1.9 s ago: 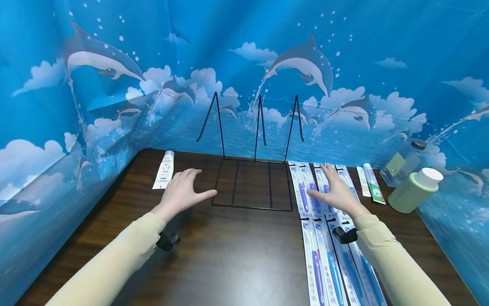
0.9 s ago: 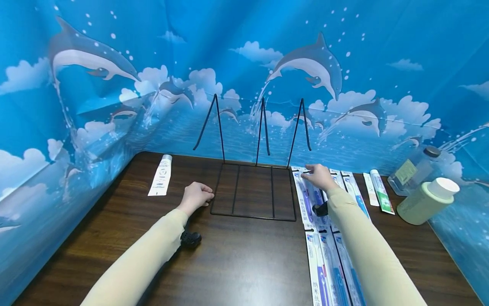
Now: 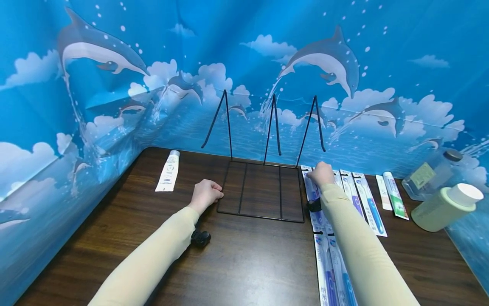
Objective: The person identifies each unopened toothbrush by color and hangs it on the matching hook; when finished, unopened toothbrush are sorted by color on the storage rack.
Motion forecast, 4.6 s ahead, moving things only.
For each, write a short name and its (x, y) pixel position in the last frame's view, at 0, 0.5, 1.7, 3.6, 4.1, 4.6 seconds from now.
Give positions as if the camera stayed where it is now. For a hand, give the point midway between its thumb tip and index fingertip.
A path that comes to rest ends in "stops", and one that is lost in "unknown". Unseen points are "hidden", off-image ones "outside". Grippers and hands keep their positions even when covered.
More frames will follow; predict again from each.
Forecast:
packaged purple toothbrush: (313, 198) (317, 184) (337, 172) (221, 184) (208, 176) (212, 167)
left hand: (216, 193) (216, 193) (216, 193) (214, 191) (212, 180) unknown
right hand: (306, 176) (313, 168) (341, 151) (215, 168) (201, 161) (203, 150)

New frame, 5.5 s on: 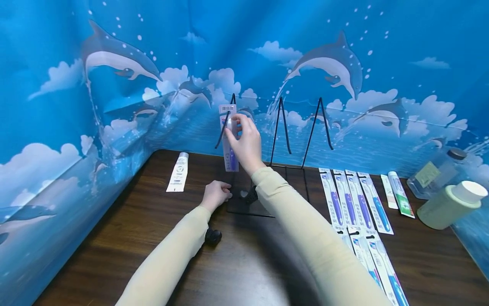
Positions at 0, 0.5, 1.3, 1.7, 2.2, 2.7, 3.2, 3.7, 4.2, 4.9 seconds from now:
packaged purple toothbrush: (230, 139) (228, 132) (237, 131) stops
packaged purple toothbrush: (332, 198) (332, 198) (332, 198) (332, 198) (332, 198) (332, 198) (332, 198) (336, 187) (337, 185) (358, 177)
right hand: (223, 124) (225, 118) (251, 146) (281, 161) (318, 170) (326, 169) (326, 174) (324, 175) (329, 166) (337, 152)

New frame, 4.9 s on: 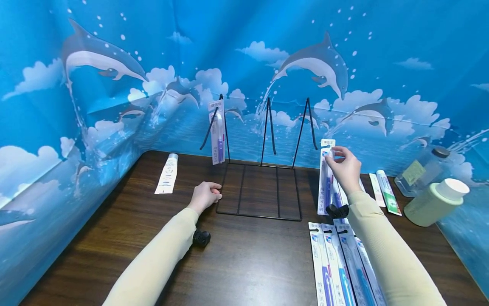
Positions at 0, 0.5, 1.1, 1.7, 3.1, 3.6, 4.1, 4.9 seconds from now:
packaged purple toothbrush: (325, 178) (327, 172) (326, 178) (310, 184) (214, 170) (209, 174) (210, 173) (217, 146)
right hand: (325, 152) (327, 149) (331, 157) (315, 165) (206, 155) (200, 161) (200, 158) (208, 132)

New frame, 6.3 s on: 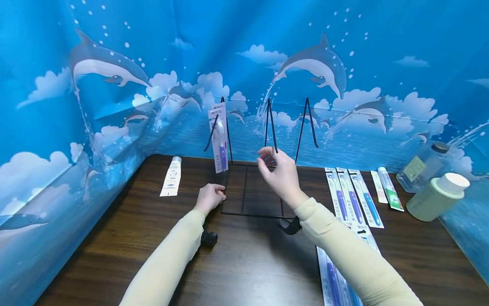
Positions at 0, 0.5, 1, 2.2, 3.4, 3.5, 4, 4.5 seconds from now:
packaged purple toothbrush: (338, 196) (338, 196) (338, 196) (332, 188) (328, 171) (327, 171) (327, 173) (316, 176)
right hand: (254, 157) (309, 164) (331, 167) (331, 176) (330, 153) (330, 153) (330, 156) (321, 160)

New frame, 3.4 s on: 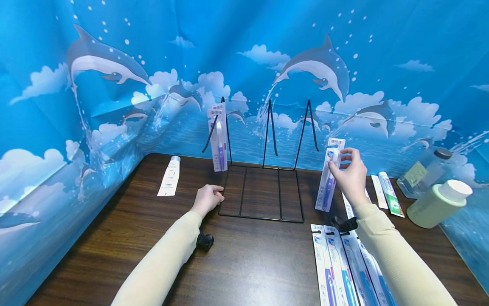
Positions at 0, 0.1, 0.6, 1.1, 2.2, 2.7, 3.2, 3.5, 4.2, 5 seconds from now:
packaged purple toothbrush: (329, 175) (329, 175) (329, 177) (319, 180) (226, 180) (212, 182) (212, 176) (214, 169) (217, 152) (218, 145)
right hand: (332, 156) (331, 156) (332, 159) (323, 164) (223, 165) (207, 168) (205, 161) (206, 155) (210, 138) (216, 132)

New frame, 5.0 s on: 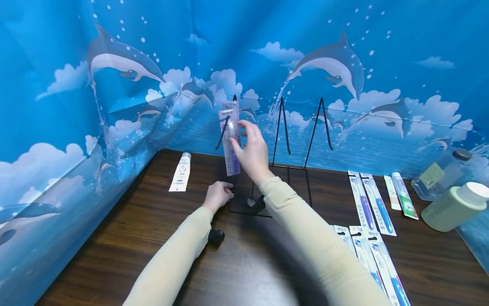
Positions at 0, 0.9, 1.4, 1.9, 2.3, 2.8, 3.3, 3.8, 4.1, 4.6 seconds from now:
packaged purple toothbrush: (362, 201) (362, 201) (362, 201) (362, 201) (362, 201) (361, 195) (361, 193) (370, 188) (368, 181) (366, 174)
right hand: (228, 130) (262, 157) unknown

